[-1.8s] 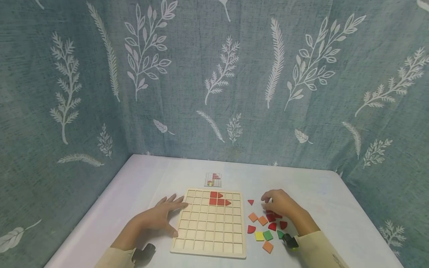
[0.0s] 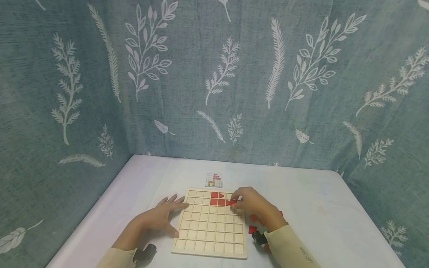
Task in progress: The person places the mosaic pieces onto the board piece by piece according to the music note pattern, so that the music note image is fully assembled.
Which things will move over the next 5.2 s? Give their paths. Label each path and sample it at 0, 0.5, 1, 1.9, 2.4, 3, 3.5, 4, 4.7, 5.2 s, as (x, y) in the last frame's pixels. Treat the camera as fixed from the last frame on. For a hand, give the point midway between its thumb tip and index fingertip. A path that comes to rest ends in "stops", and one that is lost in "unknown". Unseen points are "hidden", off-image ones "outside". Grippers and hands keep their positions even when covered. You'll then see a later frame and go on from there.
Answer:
red square tile: (233, 203) (222, 205) (218, 206) (213, 208) stops
right hand: (226, 204) (214, 207) (211, 208) (207, 212) (208, 212) (208, 211) (210, 210) (220, 207) (243, 204) (257, 204)

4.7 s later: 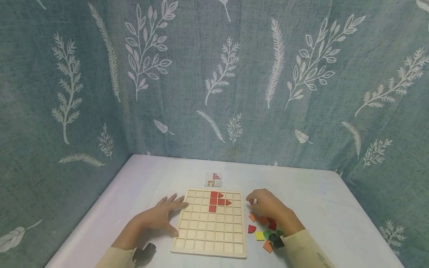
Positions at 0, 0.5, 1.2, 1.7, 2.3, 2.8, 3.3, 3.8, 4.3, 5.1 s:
red square tile: hidden hidden (278, 213) (277, 212) (275, 206) (258, 203) (239, 203) (228, 206) (224, 207) (220, 208)
right hand: (242, 204) (256, 204) (270, 213) (270, 214) (268, 208) (252, 204) (233, 205) (222, 209) (219, 210) (215, 211)

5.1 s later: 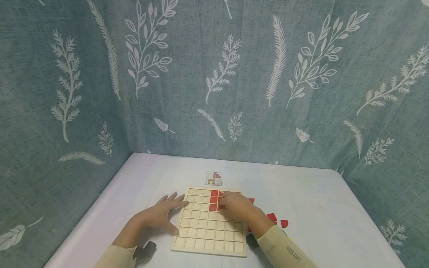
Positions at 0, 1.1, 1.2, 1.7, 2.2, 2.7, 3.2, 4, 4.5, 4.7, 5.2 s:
red square tile: (272, 217) (272, 217) (272, 217) (272, 217) (272, 217) (272, 216) (272, 214) (269, 210) (253, 206) (249, 206) (235, 207)
right hand: (215, 210) (222, 204) (227, 203) (244, 205) (258, 208) (265, 216) (263, 216) (262, 212) (245, 207) (240, 207) (227, 207)

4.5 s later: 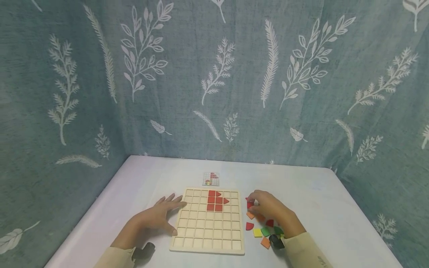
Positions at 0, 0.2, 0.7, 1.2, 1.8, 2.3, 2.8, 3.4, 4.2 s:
red square tile: (250, 205) (245, 205) (232, 206) (227, 206) stops
right hand: (242, 206) (237, 206) (224, 206) (219, 207) (219, 209) (219, 210) (219, 211) (227, 204) (242, 201)

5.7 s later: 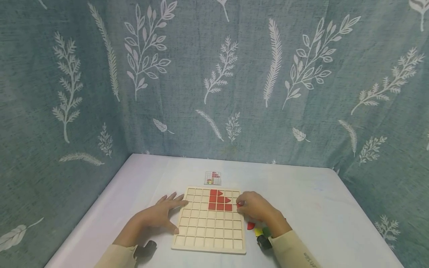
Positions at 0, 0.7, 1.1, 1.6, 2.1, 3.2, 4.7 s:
right hand: (232, 207) (228, 209) (229, 210) (229, 209) (236, 206) (247, 212) (243, 214)

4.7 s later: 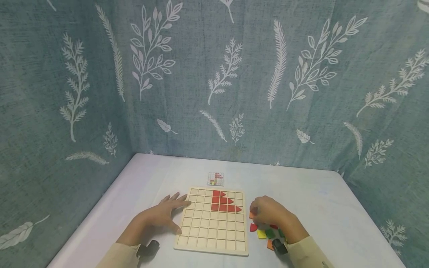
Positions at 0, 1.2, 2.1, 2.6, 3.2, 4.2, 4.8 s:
orange square tile: (253, 212) (222, 210) (215, 213) stops
right hand: (246, 215) (214, 213) (212, 215) (209, 217) (210, 216) (245, 221) (261, 232)

